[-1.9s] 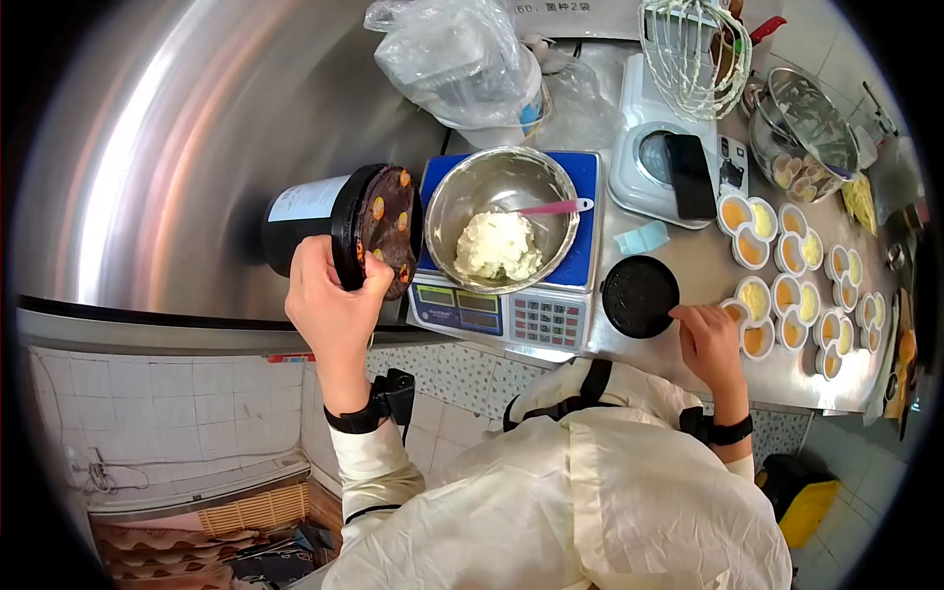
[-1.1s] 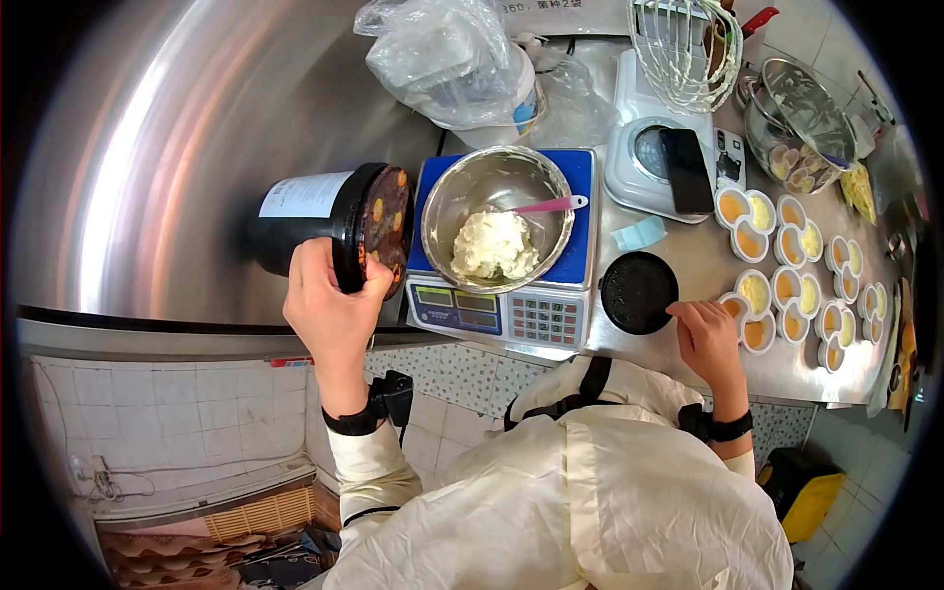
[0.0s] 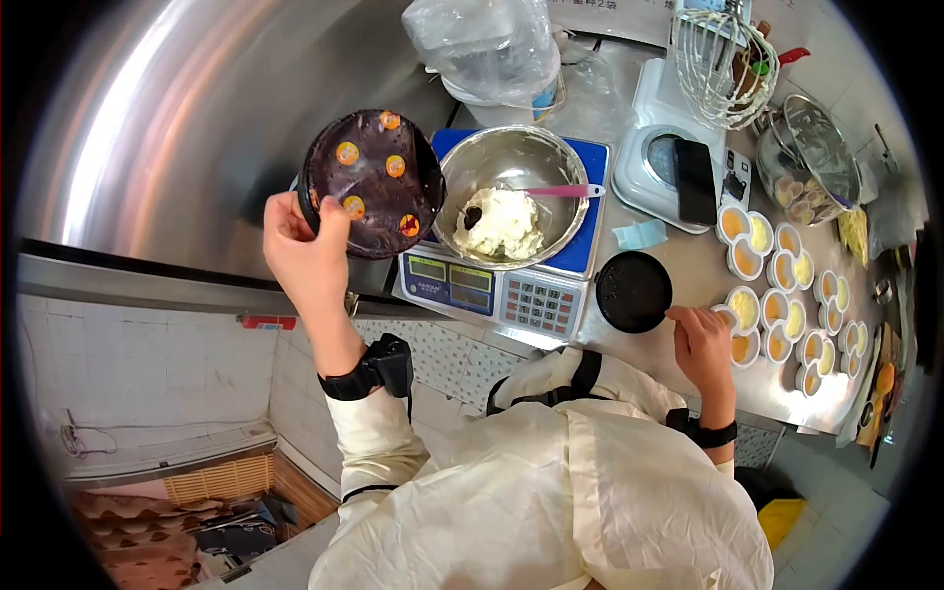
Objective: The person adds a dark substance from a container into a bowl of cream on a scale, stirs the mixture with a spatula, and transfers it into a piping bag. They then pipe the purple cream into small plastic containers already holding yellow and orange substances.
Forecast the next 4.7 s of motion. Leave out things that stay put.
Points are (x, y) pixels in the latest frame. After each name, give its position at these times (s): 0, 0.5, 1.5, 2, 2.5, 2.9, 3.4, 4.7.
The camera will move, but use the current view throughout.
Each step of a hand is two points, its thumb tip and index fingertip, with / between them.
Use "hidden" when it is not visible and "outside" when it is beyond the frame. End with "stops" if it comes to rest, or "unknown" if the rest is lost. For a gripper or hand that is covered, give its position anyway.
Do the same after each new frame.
black jam tub with foil seal: (369, 183) (341, 191) (342, 182) (349, 187) (355, 189) (339, 194) (338, 202) (343, 195)
left hand: (335, 192)/(315, 206) (319, 194)/(296, 215) (381, 206)/(347, 205) (351, 204)/(322, 217) (324, 200)/(304, 215) (303, 205)/(289, 219) (312, 210)/(295, 224) (353, 216)/(318, 228)
right hand: (683, 320)/(675, 312) (675, 321)/(664, 314) (679, 320)/(670, 314) (678, 320)/(671, 314) (678, 322)/(669, 316) (673, 324)/(664, 317) (670, 323)/(661, 317) (470, 285)/(434, 223)

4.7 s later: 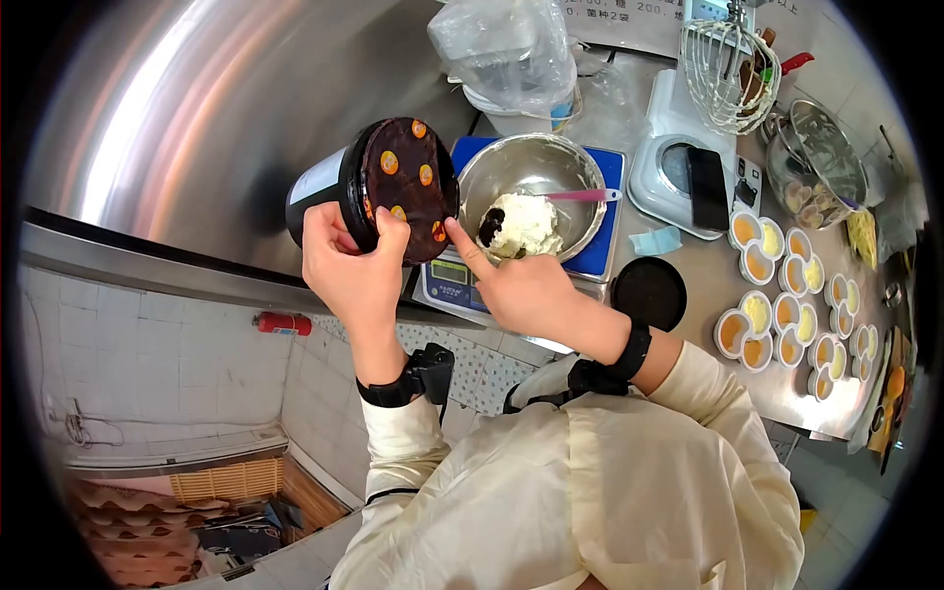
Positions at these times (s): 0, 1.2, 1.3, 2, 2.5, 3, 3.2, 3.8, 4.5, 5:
black jam tub with foil seal: (378, 189) (383, 204) (384, 204) (392, 235) (348, 286) (318, 313) (309, 340) (340, 363) (344, 363) (337, 377)
left hand: (386, 209)/(352, 219) (382, 221)/(358, 232) (382, 220)/(360, 232) (344, 254)/(335, 268) (305, 313)/(301, 321) (280, 339)/(280, 348) (267, 375)/(268, 351) (302, 385)/(306, 364) (306, 383)/(308, 363) (305, 394)/(305, 396)
right hand: (493, 283)/(460, 221) (495, 293)/(465, 216) (494, 292)/(465, 216) (518, 292)/(513, 232) (521, 308)/(510, 254) (530, 301)/(522, 250) (544, 315)/(534, 257) (530, 326)/(515, 284) (537, 290)/(513, 243) (536, 328)/(497, 280)

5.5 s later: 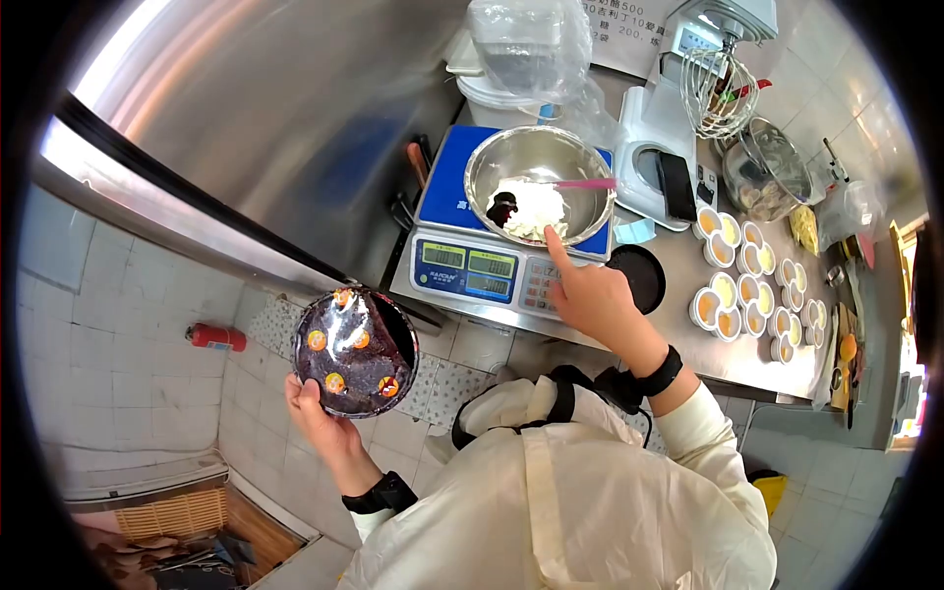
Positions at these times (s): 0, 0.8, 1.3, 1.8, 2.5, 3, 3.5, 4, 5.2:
black jam tub with foil seal: (356, 351) (359, 355) (367, 348) (367, 302) (498, 162) (500, 163) (503, 167) (491, 167) (379, 235)
left hand: (305, 378)/(301, 354) (313, 376)/(313, 378) (324, 368)/(326, 356) (323, 327)/(307, 338) (505, 207)/(479, 195) (510, 211)/(490, 203) (509, 206)/(488, 199) (493, 196)/(467, 196) (315, 259)/(320, 251)
right hand: (558, 284)/(555, 225) (636, 310)/(570, 253) (660, 318)/(649, 279) (607, 318)/(591, 281) (572, 301)/(568, 234) (539, 300)/(535, 229) (527, 298)/(529, 219) (522, 281)/(521, 208) (584, 235)/(545, 199)

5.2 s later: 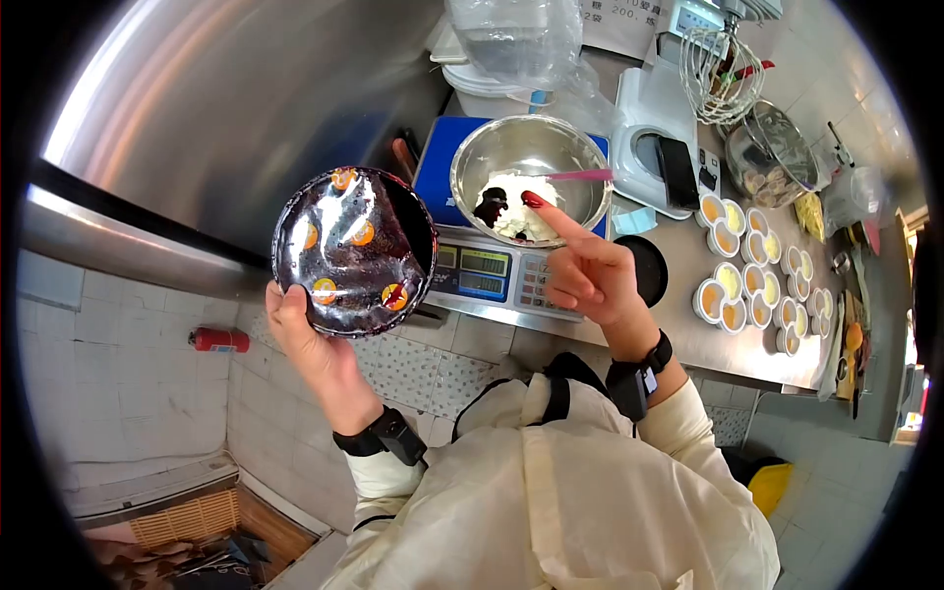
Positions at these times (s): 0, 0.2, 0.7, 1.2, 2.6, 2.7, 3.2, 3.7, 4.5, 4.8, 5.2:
black jam tub with foil seal: (356, 251) (353, 258) (326, 287) (380, 291) (368, 302) (370, 302) (392, 303) (551, 342) (838, 417) (850, 398) (859, 405)
left hand: (290, 282)/(296, 272) (293, 283)/(300, 275) (271, 321)/(271, 301) (320, 317)/(316, 319) (298, 347)/(307, 302) (301, 348)/(305, 304) (318, 351)/(323, 299) (485, 371)/(466, 371) (855, 408)/(848, 383) (862, 391)/(858, 376) (870, 392)/(866, 392)
right hand: (577, 239)/(534, 199) (598, 230)/(555, 193) (618, 252)/(573, 204) (486, 315)/(420, 268) (507, 368)/(467, 264) (501, 365)/(463, 257) (537, 321)/(486, 263) (704, 362)/(657, 337) (831, 538)/(852, 493) (840, 517)/(848, 485) (852, 475)/(854, 461)

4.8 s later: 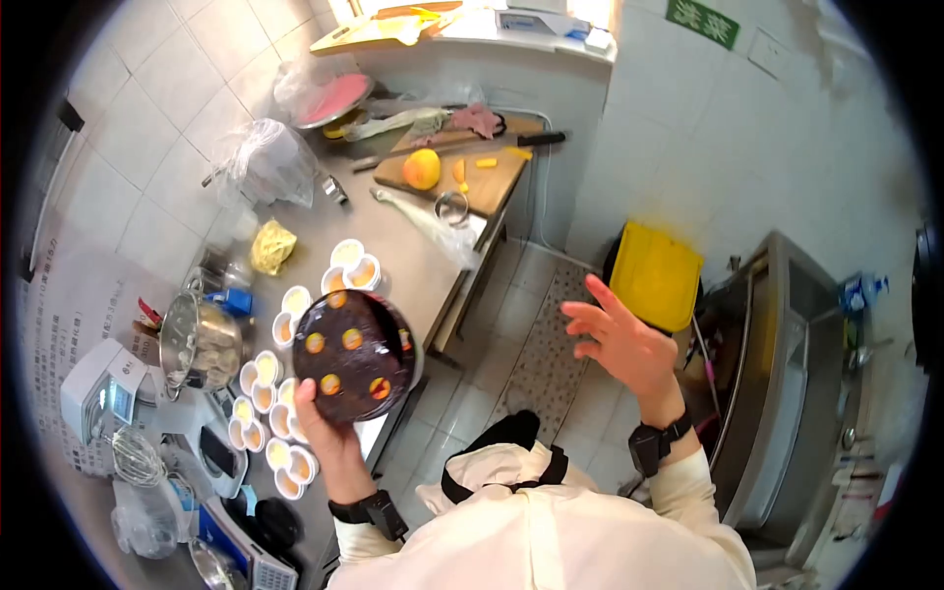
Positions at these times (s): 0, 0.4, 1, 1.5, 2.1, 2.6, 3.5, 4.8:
black jam tub with foil seal: (356, 355) (482, 188) (479, 143) stops
round black lid: (277, 521) (277, 521) (277, 521) (277, 521) (277, 521) (277, 521) (268, 531) (472, 109)
left hand: (306, 378)/(311, 354) (439, 189)/(443, 195) (456, 152)/(457, 159) (440, 226)/(441, 231) (464, 534)/(458, 523) (334, 563)/(331, 561) (287, 548)/(297, 547) (375, 294)/(370, 282)
right hand: (648, 332)/(587, 280) (614, 197)/(593, 184) (477, 130)/(465, 122) (468, 120)/(463, 117) (521, 116)/(520, 95) (392, 309)/(380, 314) (320, 306)/(285, 323) (484, 127)/(477, 114)

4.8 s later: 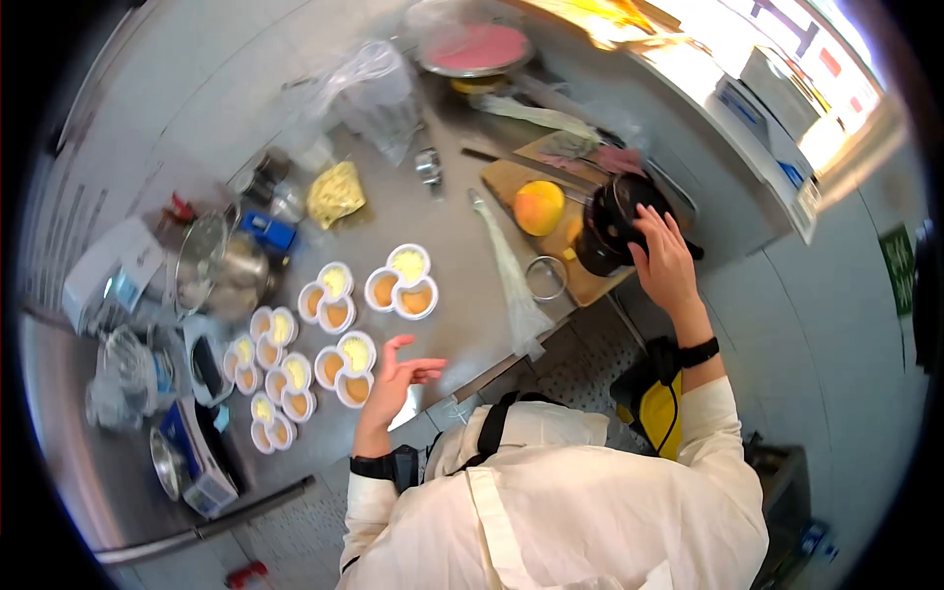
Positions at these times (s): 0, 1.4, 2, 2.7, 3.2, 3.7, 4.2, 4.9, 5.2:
round black lid: (639, 211) (517, 279) stops
small steel bowl of cream: (168, 463) (166, 463) (223, 473) (241, 464) (224, 461) stops
pink spatula: hidden (167, 447) (251, 452) (250, 460) (257, 459) (259, 461) (266, 445) (256, 468) (240, 440)
left hand: (415, 361)/(416, 339) (172, 493)/(174, 491) (235, 511)/(235, 508) (244, 500)/(244, 496) stops
right hand: (638, 239)/(640, 219) (371, 347)/(356, 331) (236, 459)/(237, 445) (231, 470)/(229, 467) (239, 467)/(248, 471) (238, 471)/(238, 468) (253, 449)/(250, 443) (237, 475)/(236, 470) (233, 468)/(232, 463)

